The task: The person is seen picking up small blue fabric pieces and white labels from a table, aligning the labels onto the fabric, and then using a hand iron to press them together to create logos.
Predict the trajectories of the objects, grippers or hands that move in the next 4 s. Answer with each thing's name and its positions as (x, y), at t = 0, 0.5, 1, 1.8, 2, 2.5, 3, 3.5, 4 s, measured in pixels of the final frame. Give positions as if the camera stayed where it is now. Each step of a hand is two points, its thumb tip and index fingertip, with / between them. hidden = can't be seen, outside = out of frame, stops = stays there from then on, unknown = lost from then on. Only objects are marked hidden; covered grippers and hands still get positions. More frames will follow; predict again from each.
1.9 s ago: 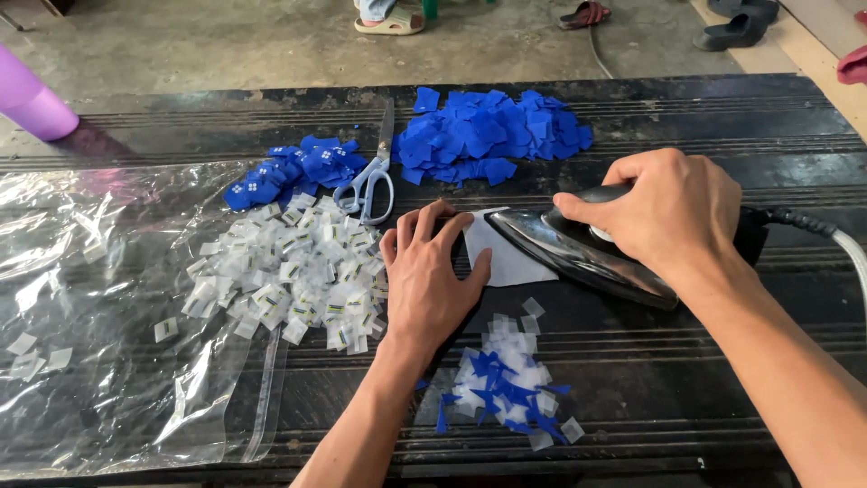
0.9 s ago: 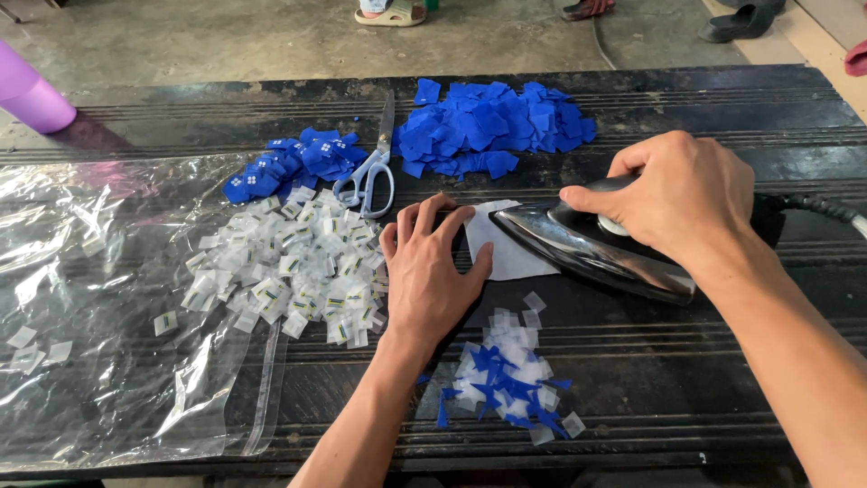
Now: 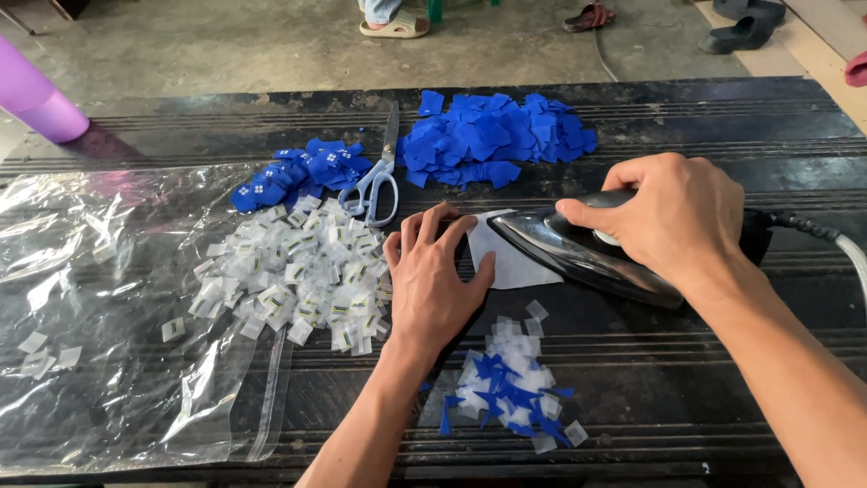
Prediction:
black and chrome clothes iron: (620, 248) (624, 133) (624, 117) (625, 129) stops
white pressing cloth: (509, 253) (513, 250) (513, 250) (514, 250) (513, 247) (503, 206) (488, 205) (484, 205) (504, 197)
left hand: (492, 258)/(476, 223) (492, 257)/(476, 223) (493, 257)/(476, 225) (516, 286)/(501, 239) (504, 294)/(499, 257) (470, 234)/(477, 224) (462, 228)/(470, 219) (458, 224)/(460, 214) (472, 202)/(470, 192)
right hand: (556, 199)/(614, 225) (670, 62)/(673, 114) (691, 89)/(673, 115) (663, 175)/(666, 179) (553, 220)/(566, 228) (538, 227)/(540, 236) (512, 254)/(501, 249) (513, 259)/(501, 254) (514, 258)/(502, 257)

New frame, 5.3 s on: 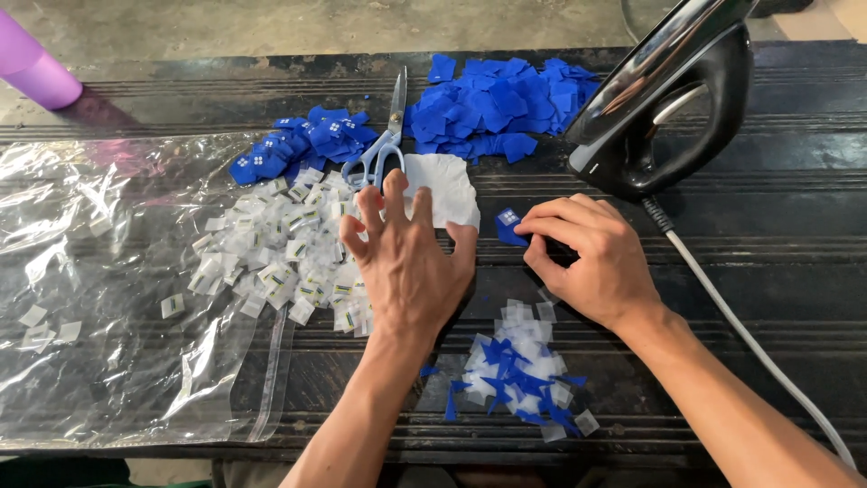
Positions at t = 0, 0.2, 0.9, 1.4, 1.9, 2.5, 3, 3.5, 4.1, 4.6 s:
clear label backing film: (508, 217) (508, 217) (512, 221) (518, 218) (519, 217) (520, 214) (527, 221) (543, 313) (544, 309) hidden
left hand: (448, 232)/(427, 207) (444, 217)/(424, 210) (510, 239)/(506, 220) (511, 231)/(514, 208) (516, 234)/(515, 196) (514, 228)/(512, 192) (504, 223)/(502, 194) (500, 215)/(500, 198) stops
right hand: (533, 233)/(520, 236) (532, 233)/(521, 235) (520, 226)/(521, 213) (519, 230)/(520, 206) (524, 222)/(524, 216) (523, 219)/(528, 211) (528, 225)/(531, 220) (540, 324)/(539, 310) (546, 305)/(537, 292) (537, 344)/(542, 312)

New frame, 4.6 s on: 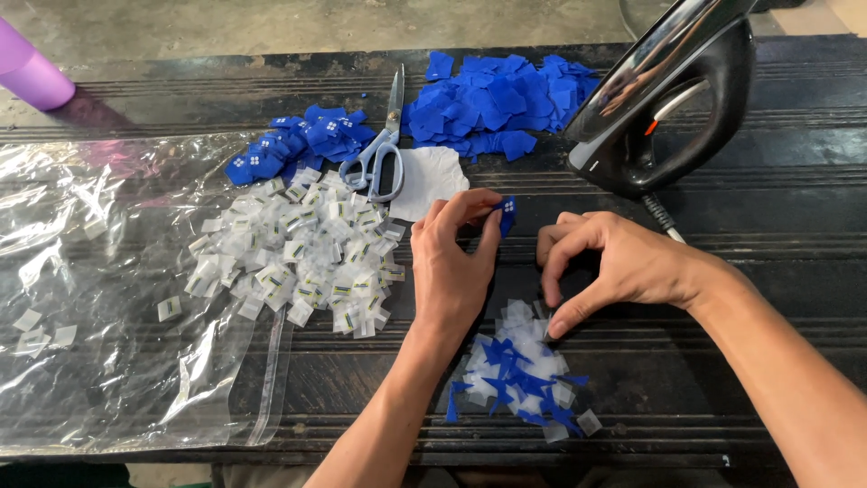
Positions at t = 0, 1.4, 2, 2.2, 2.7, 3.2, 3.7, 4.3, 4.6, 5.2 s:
small blue fabric piece: (507, 213) (515, 226) (508, 218) (474, 191) (399, 159) (335, 132) stops
small blue fabric piece: hidden hidden hidden hidden hidden (513, 142) (513, 142) (513, 141) (515, 179) (521, 207)
left hand: (498, 215)/(500, 198) (506, 218)/(506, 204) (501, 212)/(498, 200) (464, 183)/(462, 176) (327, 130)/(321, 125) (456, 182)/(466, 160) (475, 213)/(484, 196) (475, 211)/(485, 196) (475, 214)/(487, 191) (494, 233)/(515, 224)
right hand: (538, 345)/(543, 312) (528, 209)/(525, 211) (534, 200)/(528, 218) (524, 203)/(524, 222) (519, 206)/(526, 227) (517, 209)/(523, 225) (493, 186)/(497, 159) (499, 190)/(512, 160) (520, 215)/(519, 194) (539, 213)/(535, 222)

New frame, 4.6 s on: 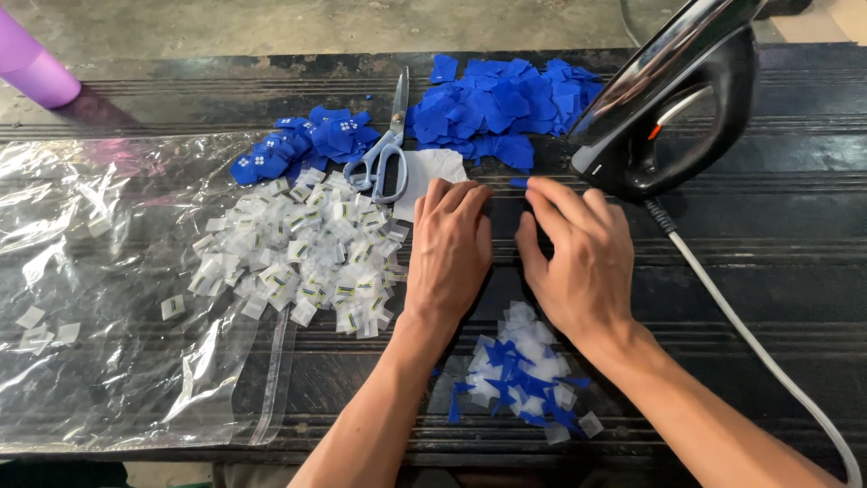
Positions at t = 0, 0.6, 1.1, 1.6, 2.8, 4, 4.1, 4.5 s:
small blue fabric piece: (520, 183) (526, 211) (518, 218) stops
left hand: (480, 217)/(492, 194) (498, 236)/(519, 228) (497, 227)/(509, 233) (499, 226)/(509, 234) (316, 262)/(284, 218) (325, 213)/(275, 193) (316, 216)/(267, 192) (316, 218)/(308, 200)
right hand: (525, 218)/(524, 197) (544, 217)/(539, 226) (526, 231)/(522, 204) (523, 232)/(526, 207) (527, 224)/(530, 203) stops

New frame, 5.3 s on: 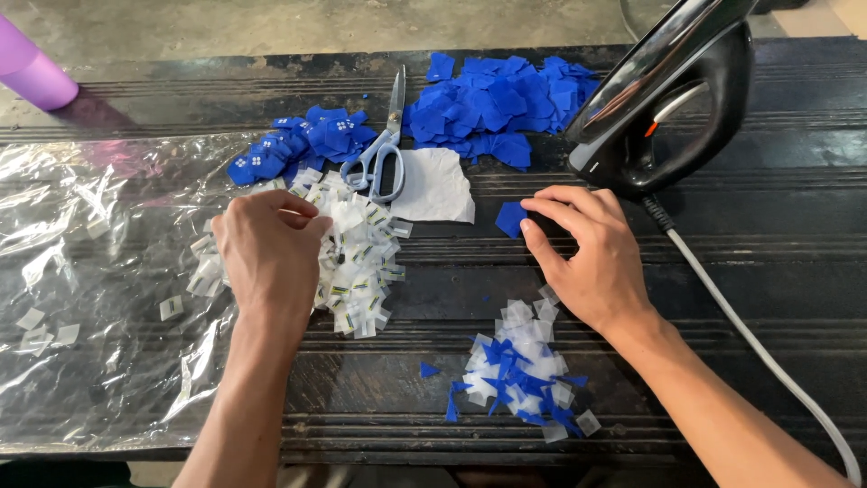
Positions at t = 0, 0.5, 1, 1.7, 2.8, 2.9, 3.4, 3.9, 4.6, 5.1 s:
left hand: (316, 231)/(315, 213) (323, 212)/(333, 201) (330, 211)/(337, 213) (504, 195)/(507, 186) (513, 207)/(513, 173) (512, 206)/(511, 172) (513, 203)/(517, 183) (513, 200)/(519, 189) (504, 222)/(492, 215) (503, 224)/(497, 216)

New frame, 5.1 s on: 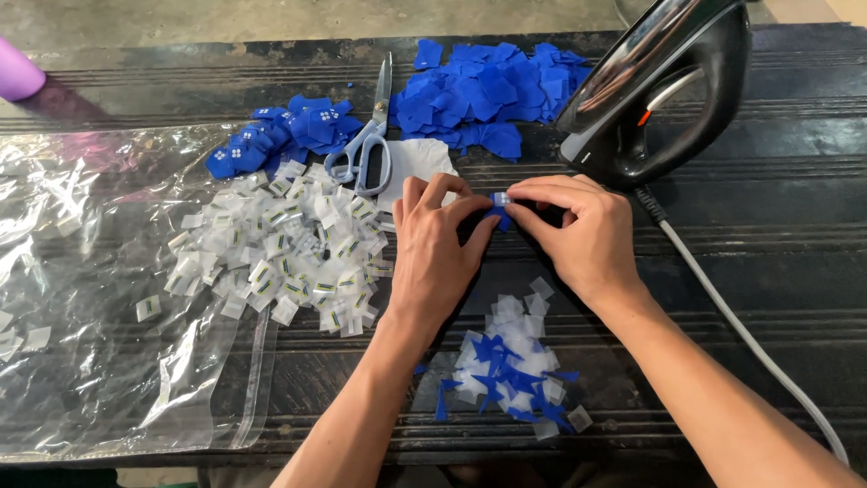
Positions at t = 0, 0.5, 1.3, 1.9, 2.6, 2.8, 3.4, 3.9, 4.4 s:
white pressing cloth: (417, 167) (417, 167) (417, 167) (417, 167) (422, 167) (423, 163) (512, 196) (513, 212) (507, 214)
left hand: (494, 217)/(487, 209) (494, 220)/(487, 210) (494, 218)/(487, 209) (494, 218)/(487, 210) (448, 237)/(447, 183) (434, 214)/(444, 192) (552, 251)/(535, 204) (519, 233)/(484, 182) (510, 224)/(481, 192)
right hand: (510, 206)/(507, 194) (512, 205)/(509, 182) (511, 201)/(501, 181) (517, 191)/(508, 177) (535, 185)/(518, 177) (537, 186)/(519, 177) (543, 182)/(543, 189) (539, 189)/(546, 198) (530, 202)/(523, 191)

